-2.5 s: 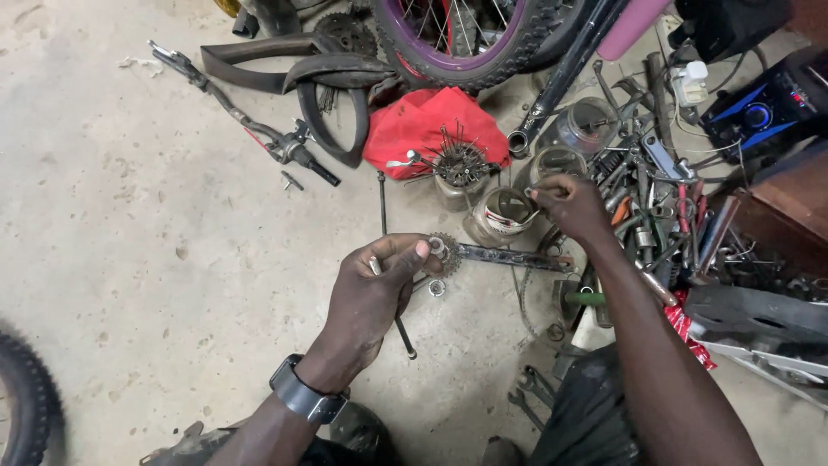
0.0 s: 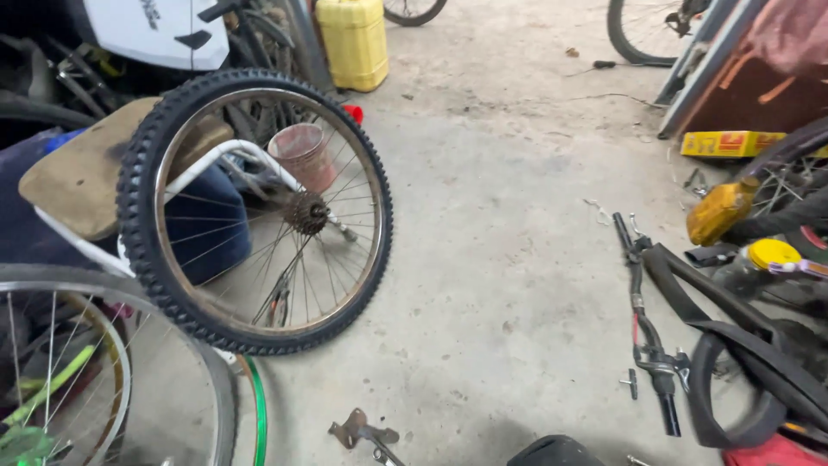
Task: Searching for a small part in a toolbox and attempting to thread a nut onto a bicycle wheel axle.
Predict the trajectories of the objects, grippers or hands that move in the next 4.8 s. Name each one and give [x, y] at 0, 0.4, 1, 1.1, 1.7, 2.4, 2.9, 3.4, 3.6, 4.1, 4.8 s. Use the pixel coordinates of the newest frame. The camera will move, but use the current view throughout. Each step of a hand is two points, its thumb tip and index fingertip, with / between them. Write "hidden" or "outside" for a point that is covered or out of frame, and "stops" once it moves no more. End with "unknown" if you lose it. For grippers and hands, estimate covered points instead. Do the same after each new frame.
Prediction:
bicycle wheel with knobby black tire: [259, 214] [259, 214] [259, 214] [259, 214] [259, 214] [259, 214] [281, 192] [270, 202] [266, 191] [274, 182] [303, 181]
thin metal axle rod: hidden hidden [484, 301] [443, 290] [314, 263] hidden hidden hidden [350, 232] [355, 219] [378, 260]
small metal nut: hidden hidden hidden hidden [351, 215] [354, 192] [335, 147] hidden hidden hidden hidden

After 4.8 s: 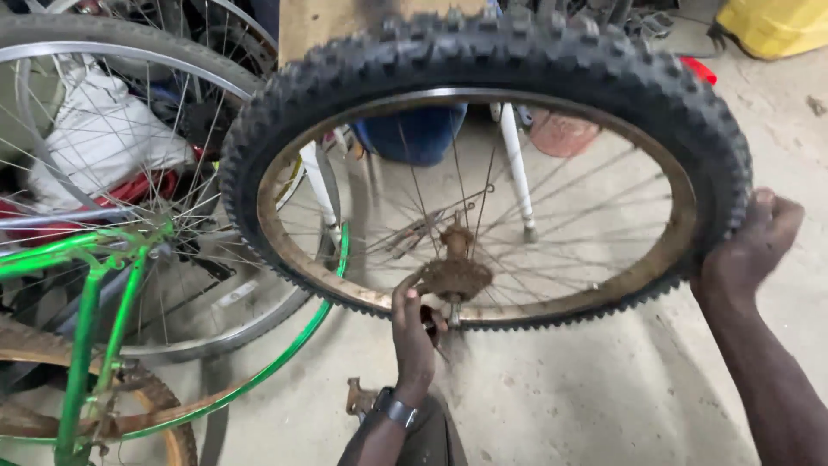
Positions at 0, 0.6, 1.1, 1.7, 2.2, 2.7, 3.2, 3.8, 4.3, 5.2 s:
bicycle wheel with knobby black tire: [481, 181] [442, 371] [386, 345] [420, 311] [426, 333] [454, 342] [436, 337] [444, 343] [507, 339] [450, 337]
thin metal axle rod: [443, 392] [423, 459] hidden hidden hidden [383, 445] [371, 452] [350, 446] [354, 449] [361, 428]
small metal nut: hidden hidden hidden [529, 394] [516, 392] [513, 386] [511, 391] [515, 395] [520, 392] [530, 385]
left hand: [415, 299]/[422, 281] [380, 391]/[400, 393] [384, 371]/[400, 384] [386, 349]/[393, 365] [401, 346]/[406, 379] [399, 348]/[396, 387] [379, 400]/[390, 394] [383, 411]/[391, 413] [392, 398]/[400, 404] [394, 401]/[402, 403]
right hand: [773, 205]/[759, 212] outside [562, 437]/[558, 425] [525, 412]/[527, 365] [511, 403]/[509, 377] [516, 396]/[513, 371] [517, 406]/[511, 390] [519, 410]/[515, 392] [545, 381]/[537, 349] [527, 357]/[551, 418]

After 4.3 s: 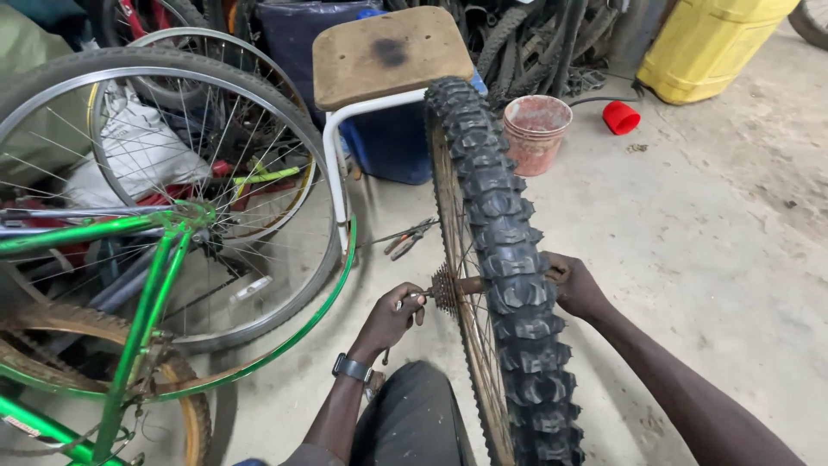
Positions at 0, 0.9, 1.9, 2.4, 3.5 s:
bicycle wheel with knobby black tire: [501, 278] [465, 273] [469, 234] [464, 235] [436, 277]
thin metal axle rod: [391, 339] [398, 316] [393, 309] [393, 308] hidden
right hand: [534, 290]/[527, 267] [522, 251]/[542, 292] [516, 262]/[536, 293] [520, 275]/[523, 286] [520, 285]/[517, 276]

